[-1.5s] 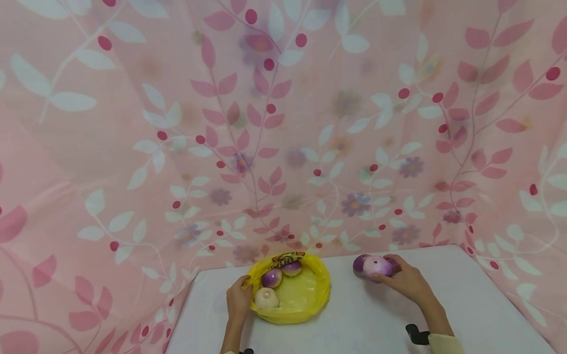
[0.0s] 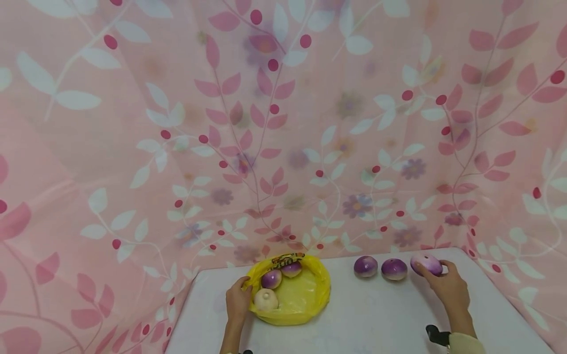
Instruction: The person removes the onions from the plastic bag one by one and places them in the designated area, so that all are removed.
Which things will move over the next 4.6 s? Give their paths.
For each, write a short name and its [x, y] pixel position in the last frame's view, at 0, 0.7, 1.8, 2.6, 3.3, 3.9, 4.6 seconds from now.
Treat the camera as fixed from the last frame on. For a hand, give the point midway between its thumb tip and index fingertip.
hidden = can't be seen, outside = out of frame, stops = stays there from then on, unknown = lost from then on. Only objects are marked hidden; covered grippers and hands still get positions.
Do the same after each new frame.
right hand: [432, 265] [431, 272] [432, 274] [419, 271] [394, 272] [371, 274] [350, 277]

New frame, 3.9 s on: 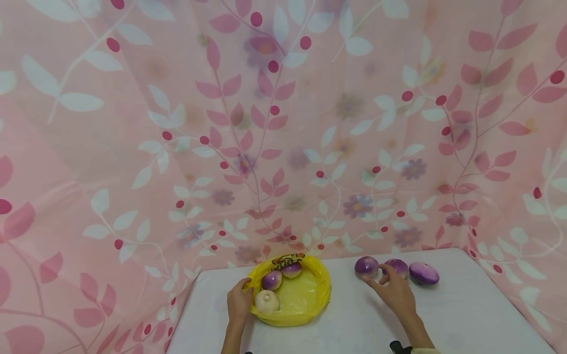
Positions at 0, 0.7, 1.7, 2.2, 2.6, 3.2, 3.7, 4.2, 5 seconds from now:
right hand: [372, 274] [351, 277] [322, 282] [309, 286] [299, 289] [283, 293] [273, 293] [271, 292] [268, 298]

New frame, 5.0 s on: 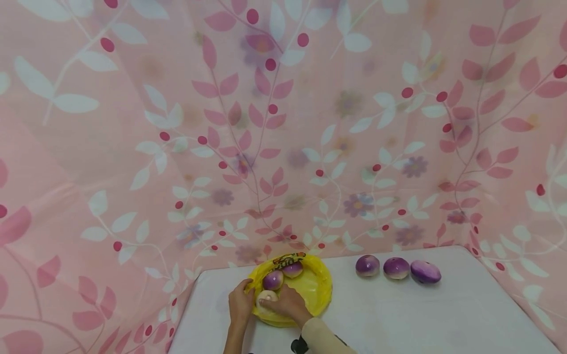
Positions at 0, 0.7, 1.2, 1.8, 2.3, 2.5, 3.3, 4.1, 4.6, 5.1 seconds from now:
cream-white onion: [268, 302] [270, 301] [276, 297] [288, 289] [303, 283] [309, 281] [328, 280] [347, 284] [360, 287] [370, 291]
right hand: [269, 298] [268, 296] [274, 293] [288, 283] [303, 279] [308, 278] [328, 276] [349, 279] [362, 283] [371, 288]

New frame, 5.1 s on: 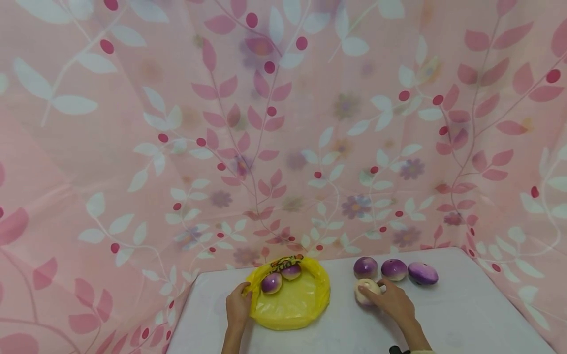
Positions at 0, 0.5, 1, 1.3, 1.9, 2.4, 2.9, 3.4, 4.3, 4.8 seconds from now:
right hand: [369, 290] [371, 291] [375, 289] [376, 287] [355, 283] [333, 279] [314, 278] [296, 280] [276, 280] [273, 280]

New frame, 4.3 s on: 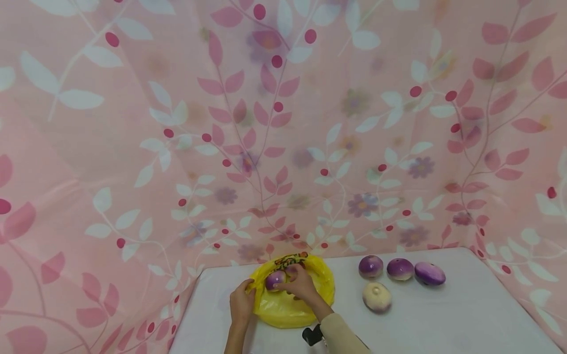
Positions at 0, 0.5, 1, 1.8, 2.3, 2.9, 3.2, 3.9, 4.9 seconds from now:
round purple onion: [276, 281] [276, 281] [276, 280] [276, 281] [277, 283] [281, 288] [286, 286] [306, 283] [349, 277]
right hand: [281, 278] [278, 277] [275, 279] [274, 279] [276, 281] [278, 286] [282, 284] [304, 284] [351, 277]

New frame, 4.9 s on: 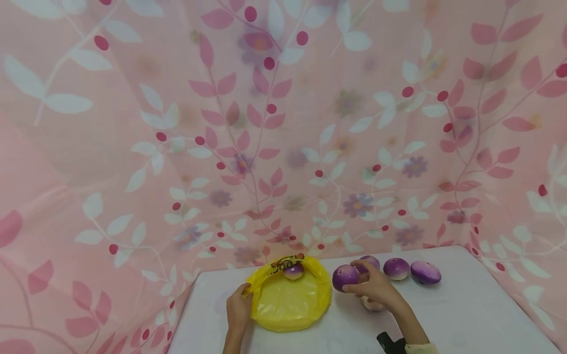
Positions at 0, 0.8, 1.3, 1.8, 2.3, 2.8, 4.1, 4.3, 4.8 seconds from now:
round purple onion: [346, 278] [382, 277] [401, 286] [404, 294] stops
right hand: [347, 278] [385, 276] [404, 284] [406, 291] [407, 298] [414, 296] [370, 277] [362, 276] [344, 276]

